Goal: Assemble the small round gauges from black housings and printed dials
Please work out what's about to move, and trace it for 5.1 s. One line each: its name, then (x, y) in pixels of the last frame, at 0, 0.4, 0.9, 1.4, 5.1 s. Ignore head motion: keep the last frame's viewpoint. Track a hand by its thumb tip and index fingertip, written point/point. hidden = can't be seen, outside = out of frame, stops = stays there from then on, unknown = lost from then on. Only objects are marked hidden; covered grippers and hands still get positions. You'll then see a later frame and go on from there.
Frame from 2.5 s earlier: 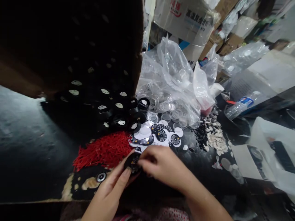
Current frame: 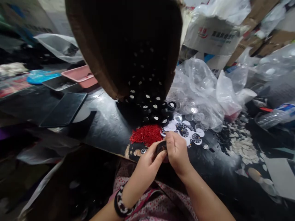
black round gauge housing: (162, 148) (158, 149) (157, 154) (151, 161) hidden
left hand: (165, 152)/(167, 144) (157, 152)/(158, 141) (156, 155)/(158, 142) (142, 149)/(150, 155) (127, 107)/(118, 98)
right hand: (167, 134)/(166, 147) (170, 145)/(165, 141) (167, 158)/(164, 148) (150, 169)/(156, 164) (190, 99)/(192, 97)

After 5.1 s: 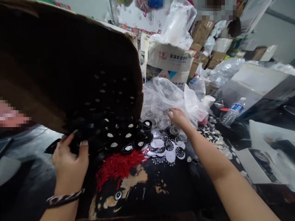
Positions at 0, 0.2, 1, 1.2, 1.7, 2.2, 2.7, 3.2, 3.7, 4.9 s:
black round gauge housing: hidden hidden hidden hidden hidden hidden hidden (128, 189) (125, 193) (150, 183)
pile of printed dials: (165, 150) (165, 150) (165, 150) (165, 150) (168, 155) (161, 157) (161, 156) (158, 157) (155, 157) (159, 159)
left hand: (88, 141)/(73, 133) (88, 142)/(73, 133) (118, 162)/(121, 152) (167, 175)/(168, 167) (166, 166)/(166, 154) (156, 180)/(159, 166) (141, 155)/(140, 141) (130, 193)/(125, 182) (128, 190)/(121, 189) (142, 176)/(151, 172)
right hand: (166, 113)/(167, 110) (158, 113)/(159, 110) (185, 147)/(184, 146) (194, 161)/(192, 159) (178, 155)/(176, 145) (172, 162)/(167, 152) (172, 160)/(169, 154) (162, 148)/(162, 134) (157, 166)/(153, 159) (157, 158)/(156, 151)

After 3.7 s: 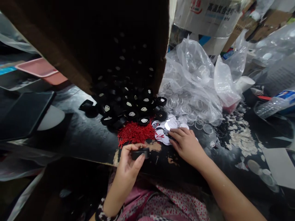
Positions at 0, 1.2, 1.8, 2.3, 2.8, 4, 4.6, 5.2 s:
black round gauge housing: (140, 153) (164, 151) (149, 145) (159, 150) (157, 148) (155, 155) (128, 158) (138, 152)
black printed dial: hidden hidden (176, 137) (179, 137) (172, 142) (156, 155) (128, 158) (138, 152)
left hand: (143, 151)/(137, 149) (156, 144)/(165, 143) (143, 140)/(152, 137) (152, 143)/(160, 140) (150, 143)/(157, 138) (159, 159)/(159, 147) (130, 157)/(130, 149) (139, 153)/(141, 145)
right hand: (170, 139)/(167, 133) (171, 132)/(171, 126) (174, 143)/(174, 132) (176, 138)/(177, 129) (175, 143)/(174, 133) (161, 152)/(163, 148) (148, 140)/(149, 141) (155, 151)/(157, 154)

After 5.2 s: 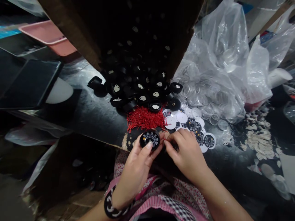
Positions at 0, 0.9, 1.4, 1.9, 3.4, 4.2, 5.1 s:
black round gauge housing: (150, 140) (164, 142) (165, 141) (170, 140) (169, 152) hidden hidden
black printed dial: (150, 139) (160, 140) (165, 141) (171, 142) hidden hidden hidden
left hand: (151, 141)/(153, 133) (167, 147)/(167, 138) (167, 144)/(167, 132) (169, 144)/(169, 135) (169, 157)/(171, 144) (117, 103)/(105, 93) (164, 148)/(163, 136)
right hand: (167, 141)/(169, 144) (173, 146)/(173, 155) (173, 146)/(172, 150) (177, 143)/(177, 146) (174, 136)/(174, 146) (166, 155)/(163, 161) (194, 127)/(197, 118)

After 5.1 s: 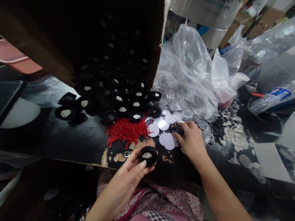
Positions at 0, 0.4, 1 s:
black round gauge housing: (147, 157) (136, 140) (154, 149)
black printed dial: (177, 130) (164, 142) (156, 149)
left hand: (144, 158)/(145, 145) (128, 135)/(141, 132) (149, 151)/(151, 139)
right hand: (176, 131)/(179, 122) (166, 139)/(164, 136) (158, 143)/(163, 146)

